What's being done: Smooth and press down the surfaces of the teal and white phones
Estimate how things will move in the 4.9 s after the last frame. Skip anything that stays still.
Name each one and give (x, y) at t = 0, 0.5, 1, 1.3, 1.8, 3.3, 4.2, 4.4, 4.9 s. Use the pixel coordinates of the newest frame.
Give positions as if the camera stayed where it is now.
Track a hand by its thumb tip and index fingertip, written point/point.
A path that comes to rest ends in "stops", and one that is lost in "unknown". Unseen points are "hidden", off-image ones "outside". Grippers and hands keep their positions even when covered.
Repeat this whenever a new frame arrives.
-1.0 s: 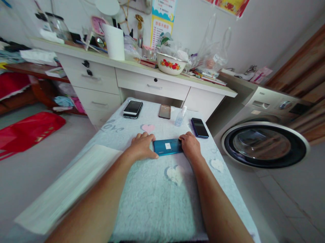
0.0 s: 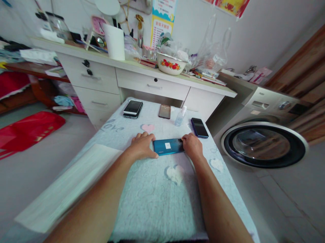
right hand: (184, 138)/(182, 140) (185, 139)/(183, 141) (180, 139)/(178, 141) (176, 140)/(174, 143) (178, 140)/(175, 141) (165, 141)/(165, 144) (168, 140)/(167, 143) (170, 140)/(168, 143) (160, 141)/(159, 143)

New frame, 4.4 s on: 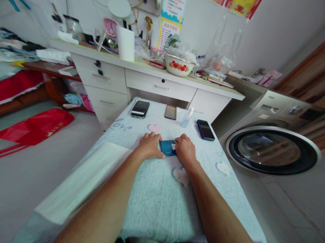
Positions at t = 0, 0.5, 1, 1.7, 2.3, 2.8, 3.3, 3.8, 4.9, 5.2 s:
right hand: (177, 141)/(175, 143) (168, 142)/(165, 144) (164, 144)/(160, 144) (164, 144)/(160, 145) (164, 146)/(160, 147) (165, 148)/(159, 150) (168, 143)/(164, 143) (166, 149)/(162, 151) (166, 149)/(160, 150) (167, 153)/(160, 154)

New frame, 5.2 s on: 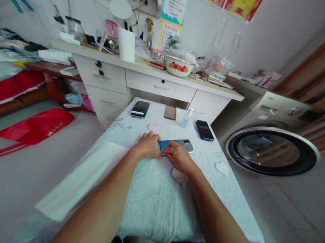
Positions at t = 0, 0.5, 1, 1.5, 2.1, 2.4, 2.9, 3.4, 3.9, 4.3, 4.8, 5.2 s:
right hand: (166, 153)/(159, 154) (169, 153)/(163, 154) (173, 143)/(170, 143) (169, 147)/(165, 148) (168, 154)/(164, 157) (173, 150)/(169, 152) (174, 144)/(172, 145) (169, 145)/(166, 145) (177, 142)/(175, 145) (172, 145)/(170, 148) (175, 145)/(172, 147) (178, 144)/(176, 146)

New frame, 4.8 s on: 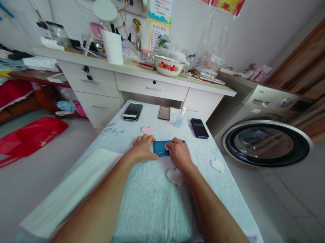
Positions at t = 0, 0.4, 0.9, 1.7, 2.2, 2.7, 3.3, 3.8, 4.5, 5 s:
left hand: (157, 158)/(155, 143) (157, 158)/(155, 143) (158, 144)/(155, 143) (155, 136)/(156, 137) stops
right hand: (168, 146)/(166, 148) (172, 144)/(170, 147) (174, 144)/(171, 147) (165, 153)/(159, 155) (170, 144)/(168, 144) (166, 146)/(163, 147) (165, 154)/(159, 156) (170, 153)/(165, 156) stops

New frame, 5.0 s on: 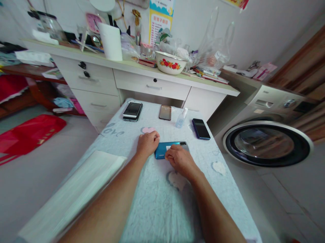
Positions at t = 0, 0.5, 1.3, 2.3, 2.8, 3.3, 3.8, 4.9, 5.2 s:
right hand: (170, 157)/(167, 159) (181, 155)/(178, 158) (167, 157)/(164, 159) (171, 149)/(167, 150) (173, 146)/(170, 146) (169, 146)/(166, 146) (168, 153)/(162, 154) (171, 148)/(165, 149) (170, 151)/(165, 151)

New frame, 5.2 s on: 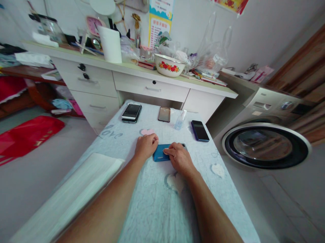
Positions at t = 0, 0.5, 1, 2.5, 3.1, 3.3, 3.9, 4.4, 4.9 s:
left hand: (156, 141)/(158, 141) (161, 141)/(158, 144) (158, 168)/(159, 145) (159, 164)/(159, 146) stops
right hand: (169, 153)/(163, 154) (177, 146)/(174, 149) (175, 148)/(172, 149) (178, 157)/(172, 157) (179, 147)/(175, 148) (178, 148)/(174, 149) (170, 159)/(165, 160) (183, 152)/(179, 152) (183, 150)/(179, 152)

